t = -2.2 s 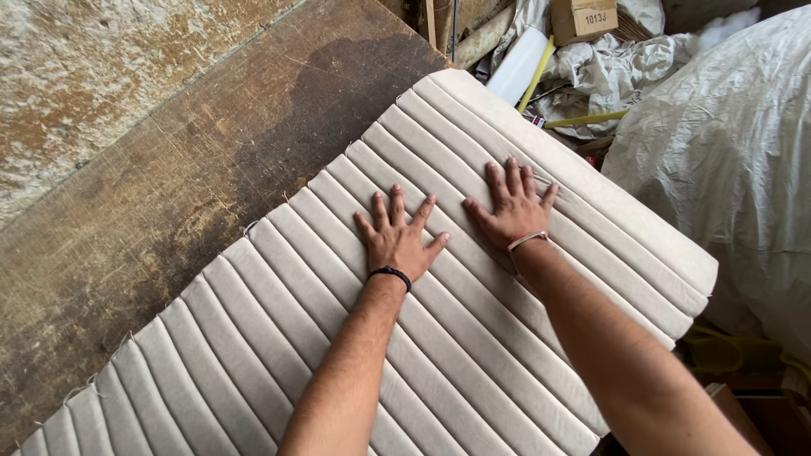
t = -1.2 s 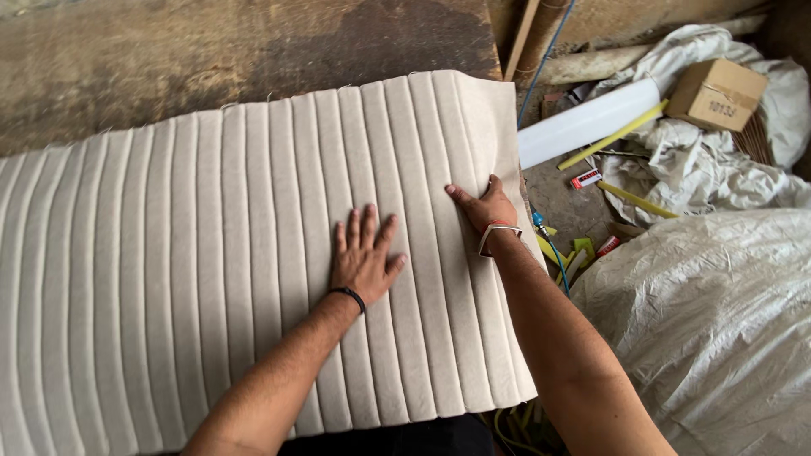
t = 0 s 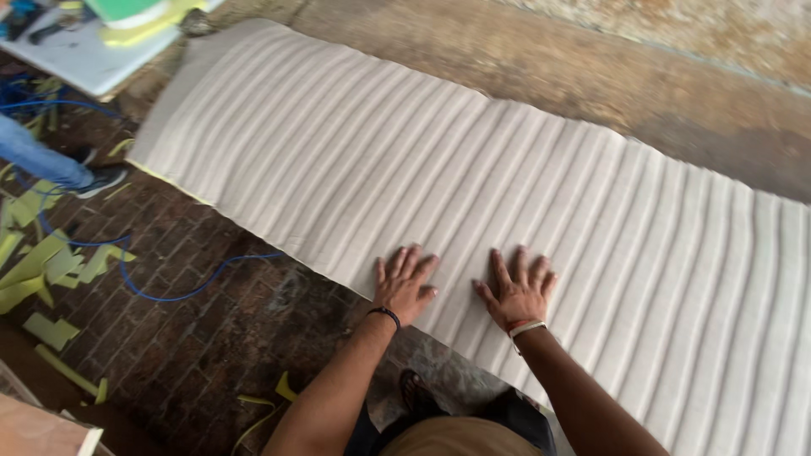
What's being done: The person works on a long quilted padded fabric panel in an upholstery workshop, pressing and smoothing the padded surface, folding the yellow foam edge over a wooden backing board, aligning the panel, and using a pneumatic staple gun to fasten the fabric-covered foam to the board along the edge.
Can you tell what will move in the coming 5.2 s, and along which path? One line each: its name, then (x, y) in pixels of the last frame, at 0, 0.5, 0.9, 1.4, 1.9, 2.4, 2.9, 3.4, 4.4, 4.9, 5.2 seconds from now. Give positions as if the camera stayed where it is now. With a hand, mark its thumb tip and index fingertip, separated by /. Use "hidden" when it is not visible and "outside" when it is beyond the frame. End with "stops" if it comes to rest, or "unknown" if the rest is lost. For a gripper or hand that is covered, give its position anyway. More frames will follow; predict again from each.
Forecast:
quilted beige padded panel with backing board: (475, 228) (475, 228) (475, 228) (455, 219) (454, 242) (568, 265) stops
left hand: (436, 290)/(430, 253) (367, 190)/(360, 160) (294, 139)/(282, 113) (245, 100)/(241, 96) (243, 107)/(248, 110) (266, 144)/(267, 116) (314, 191)/(324, 160) (387, 313)/(421, 293) (526, 445)/(580, 448) outside outside
right hand: (477, 283)/(500, 250) (383, 183)/(401, 156) (320, 143)/(334, 117) (277, 124)/(304, 105) (274, 124)/(303, 104) (275, 129)/(301, 109) (397, 247)/(438, 246) (402, 348)/(433, 336) outside outside outside

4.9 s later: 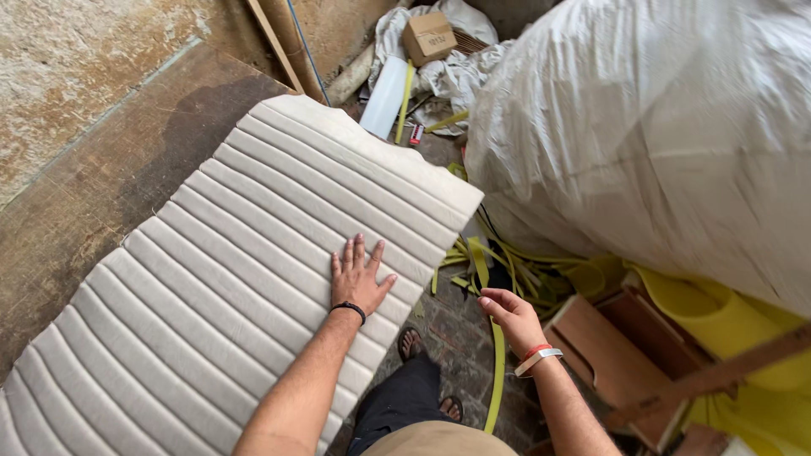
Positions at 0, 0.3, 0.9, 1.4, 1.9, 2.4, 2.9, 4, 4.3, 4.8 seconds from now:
quilted beige padded panel with backing board: (203, 323) (203, 323) (203, 323) (203, 323) (203, 323) (203, 323) (130, 425) outside (136, 455) (136, 455)
blue pneumatic staple gun: hidden hidden (380, 109) (369, 143) (357, 156) (421, 162) hidden (47, 429) outside outside
blue air hose: hidden hidden (438, 146) (438, 146) (408, 159) hidden hidden outside outside outside
left hand: (395, 276)/(380, 239) (419, 219)/(396, 179) (389, 160)/(369, 145) (387, 162)/(365, 148) (375, 167)/(356, 156) (377, 186)/(357, 172) outside outside outside outside
right hand: (484, 301)/(482, 293) (480, 233)/(477, 230) (435, 160)/(433, 164) (389, 169)/(387, 163) (367, 183)/(367, 172) (424, 180)/(427, 188) (429, 252)/(430, 245) (18, 432)/(37, 433) (331, 449)/(334, 452) outside

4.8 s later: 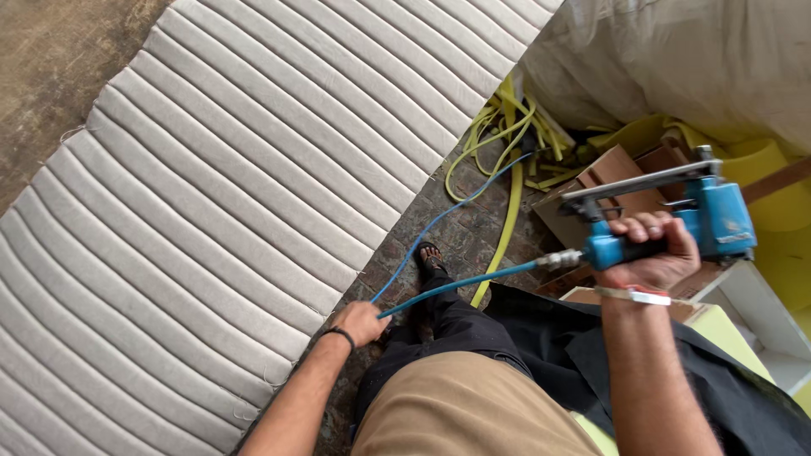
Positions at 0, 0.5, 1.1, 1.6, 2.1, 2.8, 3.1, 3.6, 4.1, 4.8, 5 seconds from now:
quilted beige padded panel with backing board: (222, 215) (222, 215) (222, 215) (227, 207) (225, 208) (212, 213) (169, 194) (76, 169) (16, 121) outside outside
blue pneumatic staple gun: (672, 222) (467, 198) (478, 222) (416, 238) (395, 225) (400, 217) (370, 166) (298, 121) (258, 121) stops
blue air hose: (437, 291) (381, 344) (417, 282) (562, 271) (581, 263) (493, 260) (472, 226) (417, 79) (409, 132) stops
left hand: (392, 316)/(377, 325) (321, 386)/(322, 386) (327, 323)/(330, 318) (291, 277)/(316, 274) (273, 284)/(286, 270) (238, 282)/(242, 264) (200, 264)/(195, 254) outside/(9, 197) outside outside outside
right hand: (676, 219)/(665, 227) (462, 210)/(460, 214) (465, 242)/(475, 219) (425, 260)/(430, 241) (398, 244)/(408, 238) (410, 237)/(420, 229) (391, 185)/(386, 166) (317, 137)/(304, 128) (122, 41)/(139, 52) outside outside

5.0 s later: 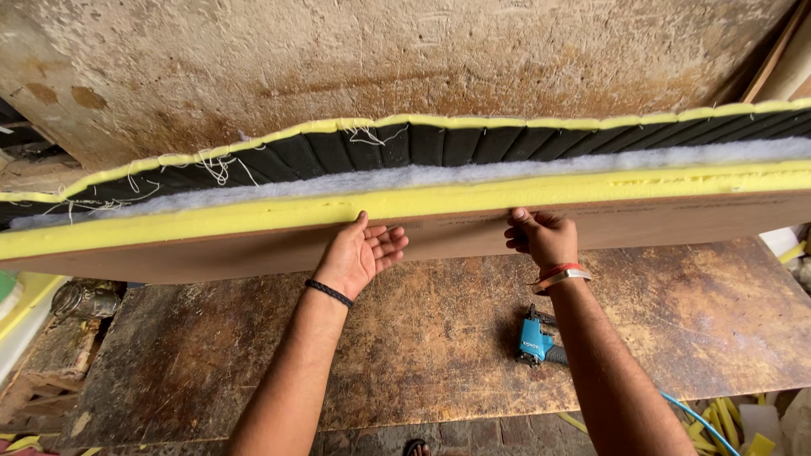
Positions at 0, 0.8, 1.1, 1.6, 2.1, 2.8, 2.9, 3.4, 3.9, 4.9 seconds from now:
quilted beige padded panel with backing board: (418, 200) (419, 297) (410, 347) (401, 334) (409, 334) (396, 334) (387, 335) (396, 316) (410, 300) (309, 305)
left hand: (363, 213)/(387, 229) (372, 377)/(385, 381) (381, 426)/(384, 417) (409, 447)/(417, 437) outside/(423, 429) (380, 454)/(393, 428) (355, 451)/(367, 420) (320, 453)/(338, 424) outside/(228, 435) outside
right hand: (518, 210)/(515, 219) (526, 365)/(518, 363) (513, 428)/(503, 426) (510, 440)/(501, 441) outside/(528, 455) (520, 448)/(500, 419) (493, 453)/(474, 421) outside/(439, 429) (340, 416)/(331, 375) (63, 455)/(68, 433)

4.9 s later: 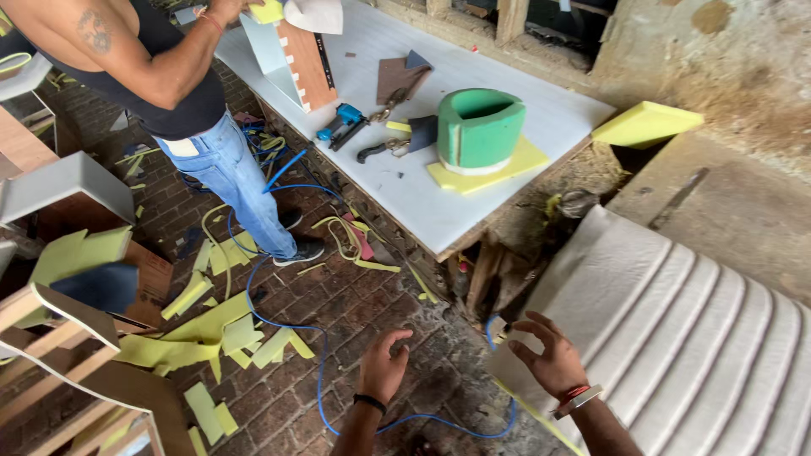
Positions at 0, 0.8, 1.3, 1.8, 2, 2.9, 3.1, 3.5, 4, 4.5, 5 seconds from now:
quilted beige padded panel with backing board: (684, 355) (684, 355) (684, 355) (684, 355) (684, 355) (684, 355) (684, 355) (684, 355) outside outside outside
left hand: (406, 347)/(409, 334) (359, 260)/(363, 252) (389, 223)/(396, 218) (366, 232)/(372, 223) (356, 251)/(363, 243) (429, 425)/(444, 423) outside outside outside outside outside
right hand: (512, 345)/(516, 326) (435, 157)/(452, 127) (433, 180)/(447, 147) (433, 182)/(449, 157) (402, 240)/(415, 227) outside outside outside outside outside outside

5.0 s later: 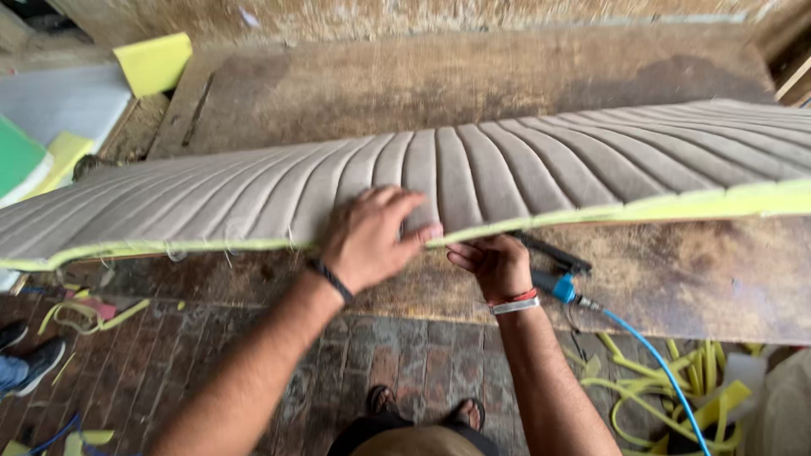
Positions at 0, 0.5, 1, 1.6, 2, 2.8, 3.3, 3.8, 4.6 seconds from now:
quilted beige padded panel with backing board: (418, 184) (443, 141) (452, 167) (425, 155) (419, 164) (429, 142) (431, 138) (417, 145) (521, 147)
blue pneumatic staple gun: (551, 272) (551, 272) (551, 272) (551, 272) (551, 272) (532, 272) (496, 212) (433, 63) (618, 236)
blue air hose: (665, 370) (665, 370) (665, 370) hidden hidden (654, 366) (647, 307) (636, 214) hidden
left hand: (436, 231)/(416, 200) (476, 29)/(486, 59) (449, 106)/(493, 78) (393, 103)/(442, 51) (427, 42)/(449, 13) (416, 64)/(457, 5) (417, 67)/(464, 4) (413, 71)/(471, 9) (594, 99)/outside
right hand: (491, 232)/(469, 230) (475, 146)/(468, 155) (487, 116)/(495, 96) (450, 73)/(434, 79) (451, 93)/(444, 103) (513, 288)/(533, 261) (498, 250)/(510, 237) (471, 138)/(461, 86) (588, 265)/(613, 231)

